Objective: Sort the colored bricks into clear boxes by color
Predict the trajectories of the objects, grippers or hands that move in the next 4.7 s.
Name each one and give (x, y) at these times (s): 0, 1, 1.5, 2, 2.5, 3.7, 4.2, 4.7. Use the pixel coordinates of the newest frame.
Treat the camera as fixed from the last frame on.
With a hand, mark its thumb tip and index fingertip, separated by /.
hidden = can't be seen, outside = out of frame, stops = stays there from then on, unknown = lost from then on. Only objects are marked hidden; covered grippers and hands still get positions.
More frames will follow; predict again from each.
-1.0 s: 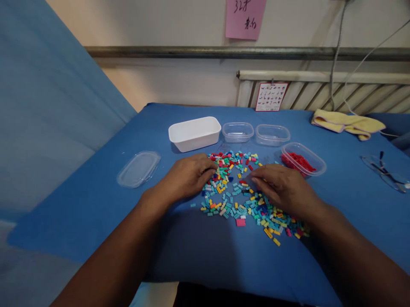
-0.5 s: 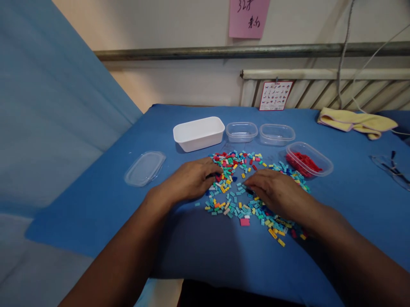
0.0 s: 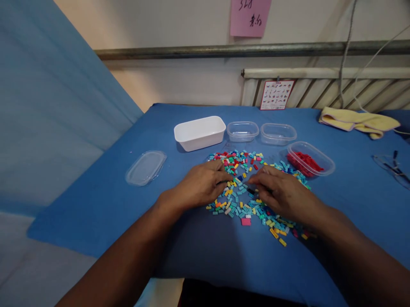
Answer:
small red brick: hidden (223, 181) (233, 181) (248, 181) (300, 155) hidden hidden hidden
left hand: (227, 184)/(231, 186) (219, 183)/(224, 183) (226, 183)/(232, 183) (251, 191)/(243, 182) (227, 172)/(232, 172) (216, 181)/(217, 185) (220, 180)/(223, 179) (227, 179)/(231, 181)
right hand: (261, 189)/(248, 186) (261, 185)/(247, 180) (261, 183)/(249, 178) (253, 193)/(245, 185) (304, 158)/(306, 155) (320, 152)/(316, 147) (245, 193)/(231, 189) (249, 188)/(243, 189)

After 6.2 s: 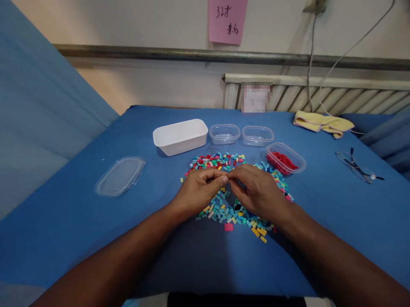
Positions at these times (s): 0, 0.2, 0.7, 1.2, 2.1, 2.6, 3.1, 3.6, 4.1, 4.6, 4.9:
small red brick: (228, 176) (247, 165) hidden hidden hidden hidden hidden hidden hidden hidden hidden
left hand: (229, 179)/(232, 181) (220, 174)/(224, 172) (220, 177)/(220, 179) (237, 186)/(235, 189) (218, 175)/(216, 178) (209, 176)/(216, 171) (206, 178)/(212, 173) (205, 175)/(210, 174) (215, 168)/(214, 168) (235, 178)/(228, 176) (232, 179)/(227, 177)
right hand: (231, 182)/(225, 183) (251, 171)/(247, 170) (285, 158)/(283, 154) (240, 193)/(235, 189) (248, 169)/(238, 160) (244, 174)/(237, 175) (243, 176)/(235, 173) (240, 174)/(237, 178) (237, 173)/(230, 174) (233, 183)/(232, 180) (238, 184)/(228, 181)

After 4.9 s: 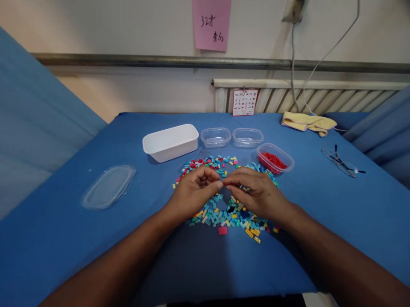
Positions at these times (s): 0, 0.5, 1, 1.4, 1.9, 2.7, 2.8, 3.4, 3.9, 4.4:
pile of small multicolored bricks: (232, 203) (232, 203) (232, 203) (232, 203) (259, 213) (268, 226) (256, 215) (235, 202) (231, 203) (239, 201)
small red brick: (224, 182) (281, 147) hidden hidden hidden hidden hidden hidden hidden hidden
left hand: (224, 184)/(219, 182) (195, 166)/(199, 160) (197, 169)/(198, 158) (206, 175)/(204, 162) (251, 194)/(239, 171) (255, 186)/(254, 166) (237, 171)/(236, 160) (209, 179)/(217, 168) (215, 186)/(222, 176) (208, 176)/(209, 176)
right hand: (229, 188)/(219, 186) (282, 151)/(278, 147) (280, 154)/(274, 151) (265, 163)/(256, 156) (248, 180)/(238, 168) (258, 175)/(244, 164) (253, 177)/(241, 165) (236, 202)/(229, 198) (230, 199)/(221, 181) (226, 179)/(226, 182)

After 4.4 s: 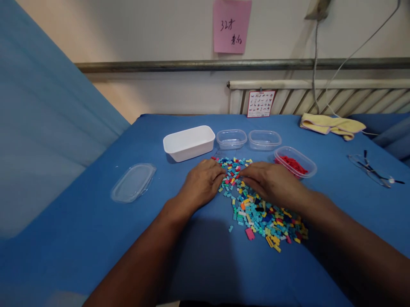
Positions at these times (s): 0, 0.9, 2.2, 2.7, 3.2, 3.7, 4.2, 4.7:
left hand: (225, 175)/(225, 176) (229, 178)/(231, 177) (247, 185)/(244, 194) (248, 187)/(245, 196) (201, 161)/(203, 164) (201, 171)/(206, 167) (203, 167)/(205, 165) (247, 187)/(240, 188)
right hand: (243, 180)/(243, 183) (243, 178)/(244, 183) (247, 190)/(244, 188) (252, 190)/(245, 189) (305, 147)/(303, 146) (299, 150)/(299, 150) (309, 143)/(307, 141) (244, 197)/(241, 194)

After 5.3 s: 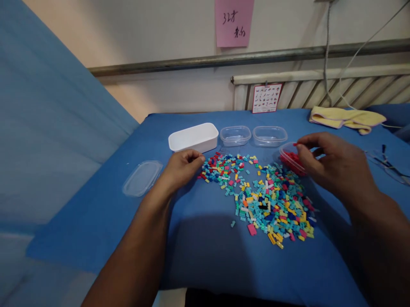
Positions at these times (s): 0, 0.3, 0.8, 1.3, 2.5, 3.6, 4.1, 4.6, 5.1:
small red brick: hidden (201, 175) (221, 180) (250, 185) (297, 150) hidden hidden hidden hidden
left hand: (209, 159)/(205, 163) (200, 173)/(202, 173) (211, 178)/(208, 176) (250, 183)/(243, 179) (213, 157)/(212, 159) (238, 180)/(233, 176) (240, 175)/(239, 176) (224, 175)/(228, 171) (237, 181)/(234, 178)
right hand: (298, 150)/(297, 146) (306, 150)/(302, 144) (273, 170)/(266, 168) (249, 192)/(246, 191) (297, 153)/(295, 153) (276, 169)/(271, 166) (261, 192)/(256, 192) (253, 193)/(266, 201) (250, 193)/(248, 192)

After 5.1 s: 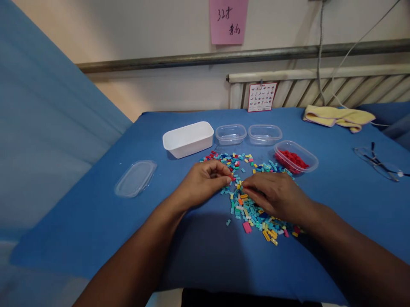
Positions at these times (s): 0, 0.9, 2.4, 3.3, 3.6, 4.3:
small red brick: (232, 177) (253, 171) hidden hidden hidden hidden
left hand: (232, 180)/(230, 178) (237, 175)/(235, 171) (231, 170)/(230, 173) (247, 174)/(240, 183) (247, 178)/(246, 184) (230, 163)/(230, 157)
right hand: (246, 192)/(244, 191) (260, 177)/(257, 175) (245, 195)/(248, 200) (246, 184)/(245, 183) (246, 184)/(243, 181) (264, 171)/(259, 169)

